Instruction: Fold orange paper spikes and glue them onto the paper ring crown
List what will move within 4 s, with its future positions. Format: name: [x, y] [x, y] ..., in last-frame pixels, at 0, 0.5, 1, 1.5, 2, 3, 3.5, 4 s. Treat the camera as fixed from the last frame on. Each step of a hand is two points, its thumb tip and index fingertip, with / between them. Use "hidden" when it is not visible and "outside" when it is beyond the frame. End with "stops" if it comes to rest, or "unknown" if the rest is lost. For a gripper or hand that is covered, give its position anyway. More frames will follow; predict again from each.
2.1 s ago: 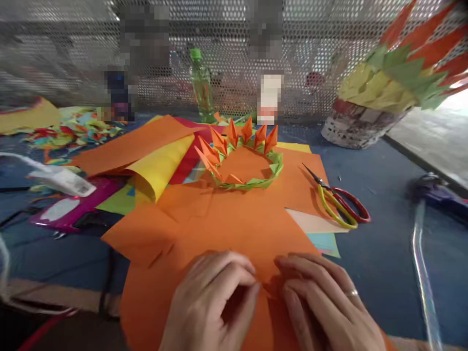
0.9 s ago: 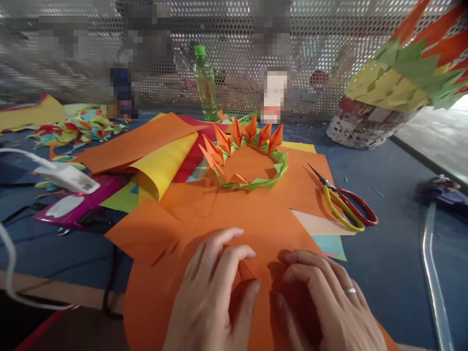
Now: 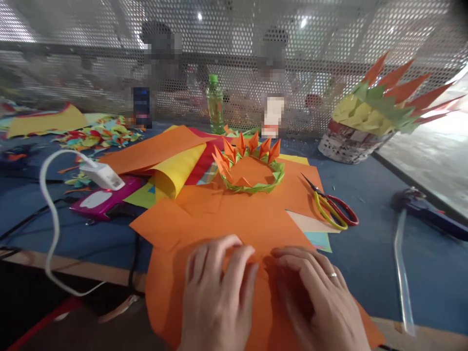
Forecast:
folded orange paper spike: [256, 261] [259, 268] [261, 262] [261, 262] [261, 262] [261, 262] [262, 263] [262, 270]
left hand: [244, 263]/[253, 253] [233, 298]/[257, 277] [267, 326]/[277, 324] [268, 324]/outside [266, 324]/outside [242, 297]/[256, 302] [254, 298]/[259, 279] [250, 301]/[260, 289]
right hand: [287, 279]/[279, 266] [292, 305]/[275, 304] [285, 305]/[294, 306] [277, 325]/[283, 324] [274, 343]/[271, 334] [294, 301]/[277, 291] [281, 279]/[264, 278] [273, 288]/[268, 294]

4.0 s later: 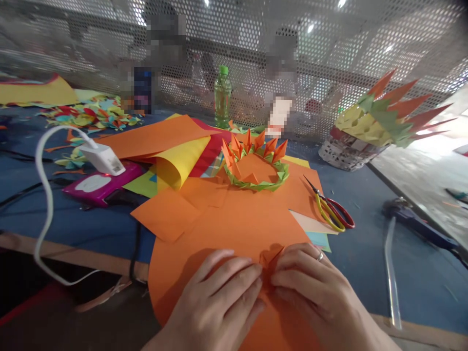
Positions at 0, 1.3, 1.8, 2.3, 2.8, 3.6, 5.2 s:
left hand: [257, 294]/[265, 284] [258, 303]/[265, 289] [260, 299]/[265, 292] [259, 296]/[265, 294] [258, 300]/[262, 299] [255, 280]/[267, 279] unknown
right hand: [277, 283]/[274, 289] [273, 274]/[275, 280] [278, 268]/[283, 274] [270, 273]/[283, 270] [271, 273]/[283, 272] [297, 258]/[291, 249] unknown

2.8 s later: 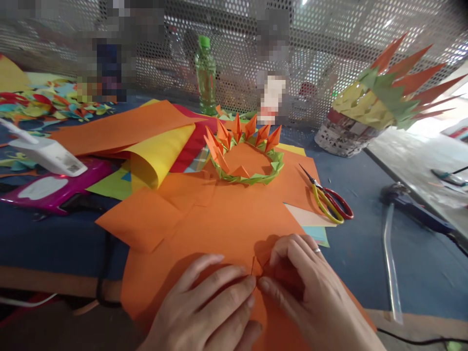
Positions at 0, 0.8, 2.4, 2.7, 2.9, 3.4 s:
folded orange paper spike: [261, 264] [264, 288] hidden [250, 226] [246, 222] [240, 206]
dark blue hot glue gun: [417, 207] [417, 207] hidden [395, 203] [396, 203] [413, 174]
left hand: [250, 316]/[256, 309] [245, 294]/[260, 292] unknown
right hand: [266, 276]/[278, 276] [294, 260]/[287, 250] unknown

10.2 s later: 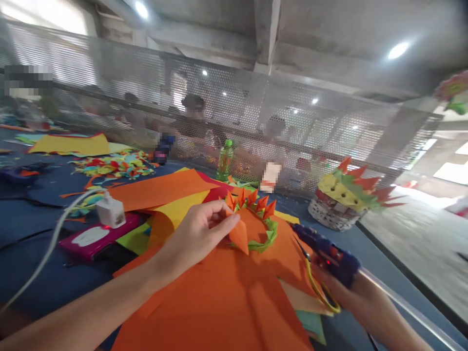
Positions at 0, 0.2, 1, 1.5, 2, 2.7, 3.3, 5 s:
folded orange paper spike: [238, 234] [237, 232] [241, 238] [244, 250] [241, 255] [277, 221] [258, 221] [279, 181]
green paper ring crown with orange spikes: [251, 222] [251, 222] [251, 222] [251, 222] [251, 222] [248, 225] [233, 238] [243, 240]
dark blue hot glue gun: [329, 255] [361, 249] [418, 297] [420, 301] [422, 304] stops
left hand: [242, 217]/[231, 228] [241, 217]/[232, 226] [240, 221]/[233, 230] [251, 235]/[241, 243] [248, 241]/[246, 249] [240, 240]/[244, 222] [216, 250]/[225, 231] [242, 294]/[248, 267]
right hand: [312, 269]/[310, 265] [349, 263]/[350, 256] [415, 300]/[413, 293] [330, 264]/[316, 256] [251, 255]/[251, 267] [268, 217]/[271, 213] [259, 225]/[262, 219] [276, 175]/[279, 172]

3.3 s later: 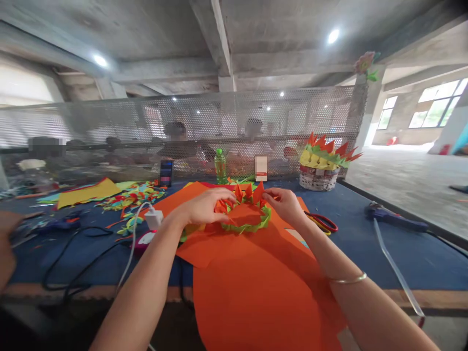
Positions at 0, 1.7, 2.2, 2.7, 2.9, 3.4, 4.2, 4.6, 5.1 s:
folded orange paper spike: [259, 194] [268, 167] [263, 165] [266, 163] [267, 162] [256, 197] [264, 217] [263, 230] [259, 241]
green paper ring crown with orange spikes: [245, 210] [252, 210] [249, 206] [250, 208] [251, 212] [251, 213] [252, 219] [255, 225] [254, 227]
left hand: [236, 216]/[238, 204] [261, 236]/[260, 222] [249, 208]/[256, 214] [259, 222]/[257, 217] [258, 231]/[256, 219] [248, 229]/[246, 233] [245, 233]/[243, 242] [247, 242]/[248, 247] [245, 240]/[246, 257]
right hand: [259, 196]/[261, 193] [264, 162]/[266, 161] [259, 165]/[259, 164] unknown

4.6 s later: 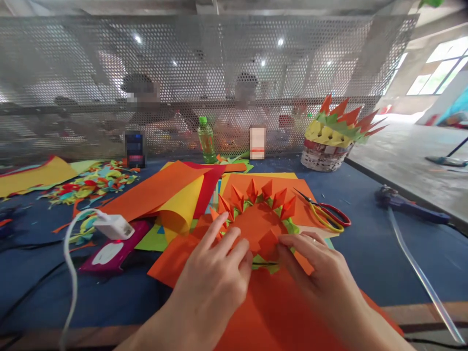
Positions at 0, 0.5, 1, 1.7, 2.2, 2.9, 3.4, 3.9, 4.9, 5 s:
folded orange paper spike: [270, 244] [263, 254] [258, 256] [257, 258] [258, 262] [258, 263] [257, 261] [255, 267] stops
left hand: [247, 257]/[248, 262] [244, 254]/[245, 276] [242, 250]/[249, 271] [245, 252]/[247, 265] [248, 247]/[252, 258] [248, 258]/[252, 268] [248, 256]/[254, 262] [248, 262]/[253, 272] [253, 266]/[254, 273] [249, 265]/[252, 275]
right hand: [282, 247]/[277, 250] [277, 255]/[268, 256] [275, 261]/[264, 256] [273, 263]/[262, 261] [273, 265]/[262, 264] [273, 261]/[260, 264] [273, 261]/[261, 264] [270, 267]/[260, 267] [256, 263]/[260, 277] [254, 264]/[260, 277]

